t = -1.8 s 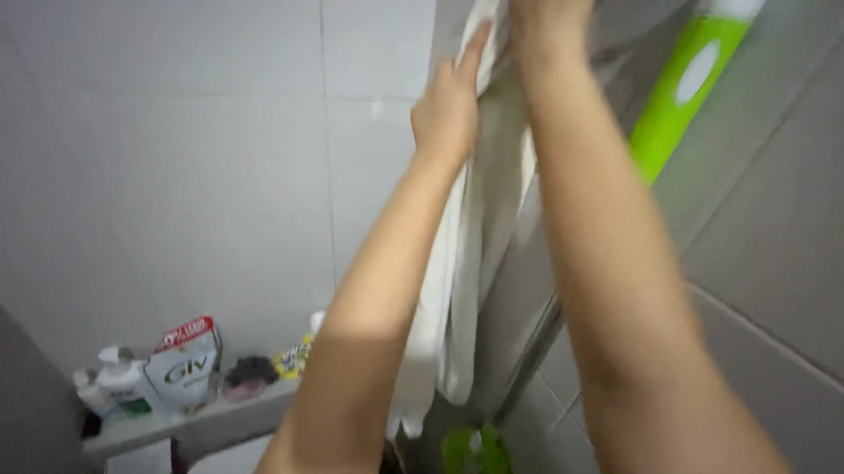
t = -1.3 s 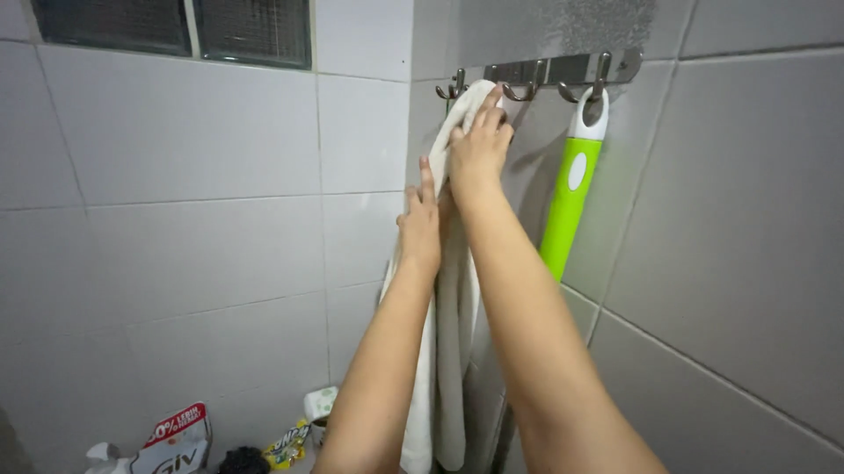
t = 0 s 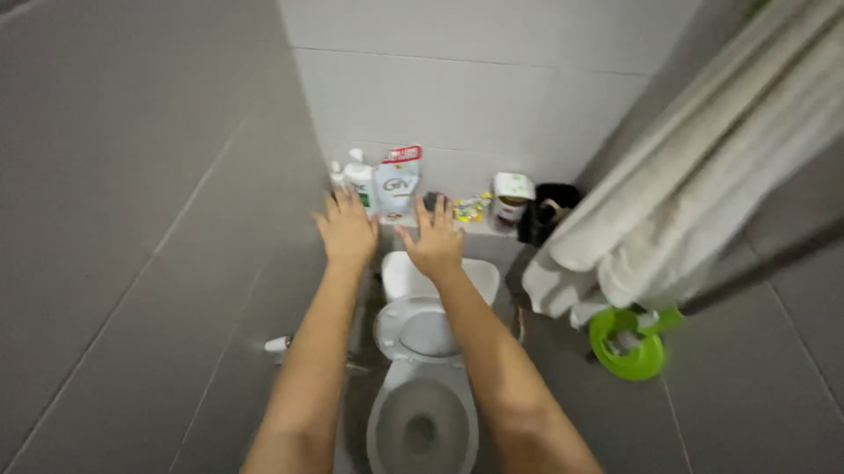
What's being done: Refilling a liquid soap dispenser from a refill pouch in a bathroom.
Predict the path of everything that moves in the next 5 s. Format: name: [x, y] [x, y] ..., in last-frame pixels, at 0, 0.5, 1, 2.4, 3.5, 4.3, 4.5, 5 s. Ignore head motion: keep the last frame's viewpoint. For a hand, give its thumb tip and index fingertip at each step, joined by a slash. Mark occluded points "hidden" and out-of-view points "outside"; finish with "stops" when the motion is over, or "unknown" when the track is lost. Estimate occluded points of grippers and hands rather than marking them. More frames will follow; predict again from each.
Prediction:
Giv soap refill pouch: [397, 183] [397, 183] [397, 183] [389, 231] [296, 381] [251, 378] [215, 385] [144, 457]
left hand: [374, 211]/[346, 185] [390, 231]/[377, 206] [387, 170]/[384, 148] [370, 183]/[365, 177] outside outside outside outside
right hand: [396, 226]/[420, 191] [397, 247]/[410, 219] [413, 224]/[416, 196] [389, 306]/[394, 268] [356, 402]/[316, 394] [332, 375]/[299, 375] [301, 357]/[277, 351] [217, 371]/[210, 335]

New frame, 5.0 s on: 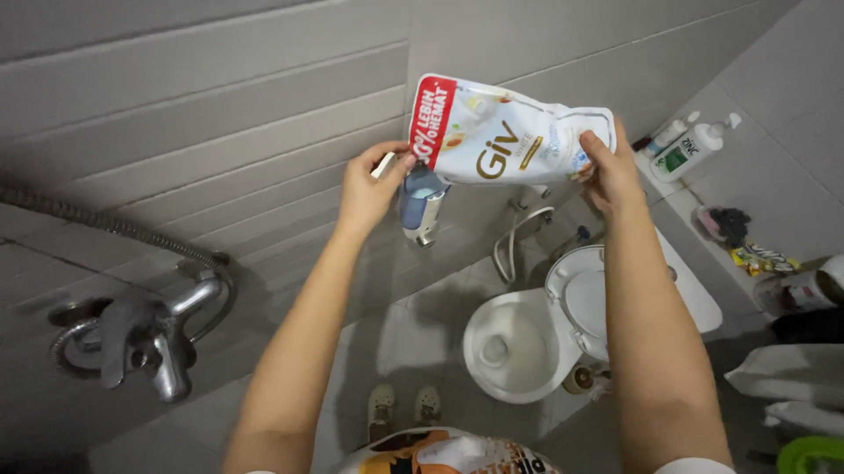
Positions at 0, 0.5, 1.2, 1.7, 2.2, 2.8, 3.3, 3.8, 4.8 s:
Giv soap refill pouch: [508, 136] [499, 125] [491, 109] [493, 114] [505, 116] stops
left hand: [412, 159]/[408, 145] [402, 161]/[398, 158] [398, 155]/[394, 156] [396, 158]/[394, 160] [403, 151]/[401, 152] stops
right hand: [588, 131]/[592, 109] [578, 102]/[589, 64] [568, 84]/[582, 45] [566, 89]/[581, 49] [580, 93]/[593, 57] [583, 93]/[596, 61] stops

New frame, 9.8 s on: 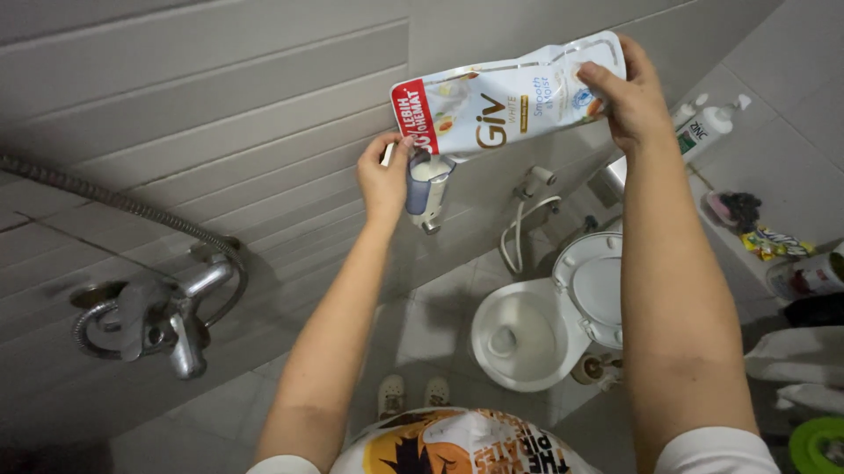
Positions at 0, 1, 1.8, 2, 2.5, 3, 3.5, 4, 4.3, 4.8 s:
right hand: [586, 70]/[600, 38] [584, 71]/[598, 37] [583, 69]/[594, 39] [584, 68]/[600, 34] [582, 71]/[595, 37] [577, 77]/[592, 45] [573, 81]/[586, 47] [565, 74]/[594, 41] [568, 72]/[590, 45] [573, 67]/[593, 46]

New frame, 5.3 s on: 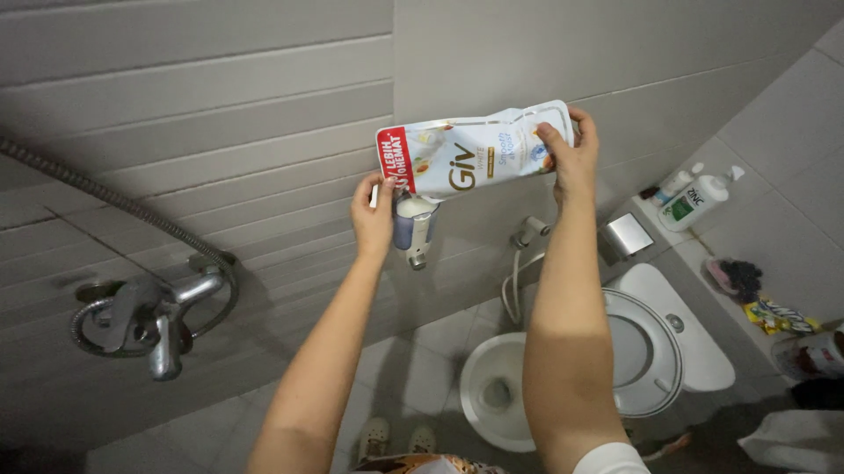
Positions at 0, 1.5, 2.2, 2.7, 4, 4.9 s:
Giv soap refill pouch: [475, 151] [481, 161] [469, 192] [467, 210] [490, 200] [521, 205]
white soap dispenser lid: [374, 195] [375, 198] [406, 163] hidden [421, 162] [427, 198]
left hand: [389, 179]/[388, 176] [389, 181]/[387, 180] [422, 156]/[416, 144] [460, 156]/[453, 132] [413, 140]/[434, 131] [424, 218]/[435, 181]
right hand: [542, 124]/[561, 108] [544, 144]/[561, 128] [528, 226]/[519, 218] [499, 252]/[477, 240] [500, 247]/[478, 233] [516, 244]/[496, 227]

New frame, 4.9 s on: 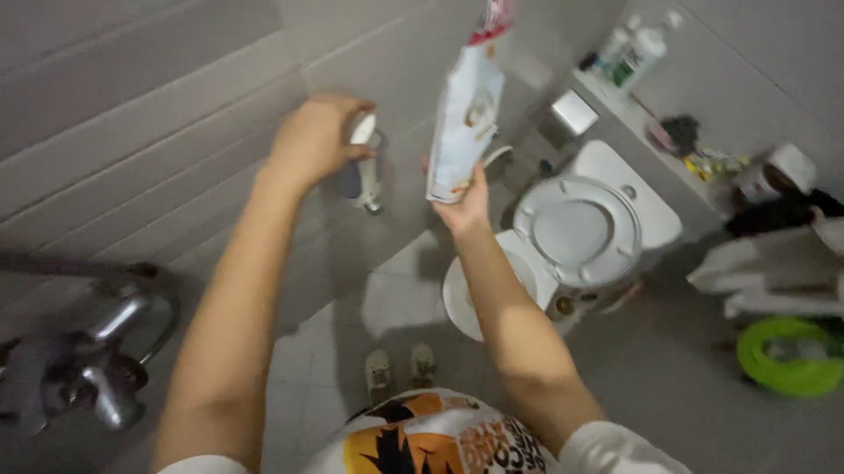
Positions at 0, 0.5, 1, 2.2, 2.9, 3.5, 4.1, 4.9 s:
Giv soap refill pouch: [468, 108] [463, 106] [471, 110] [455, 112] [468, 124] [466, 131] [465, 131] [455, 145]
white soap dispenser lid: [361, 129] [361, 138] [372, 109] [363, 141] [363, 127] [366, 129] [360, 131] [344, 126]
left hand: [365, 155]/[365, 105] [369, 163]/[365, 114] [380, 129]/[372, 72] [347, 174]/[390, 120] [379, 143]/[344, 121] [379, 146]/[348, 126] [351, 154]/[358, 136] [393, 155]/[390, 100]
right hand: [472, 155]/[447, 141] [468, 154]/[445, 142] [479, 157]/[447, 147] [460, 167]/[438, 153] [474, 168]/[447, 159] [471, 172]/[446, 163] [473, 175]/[448, 165] [474, 180]/[454, 168]

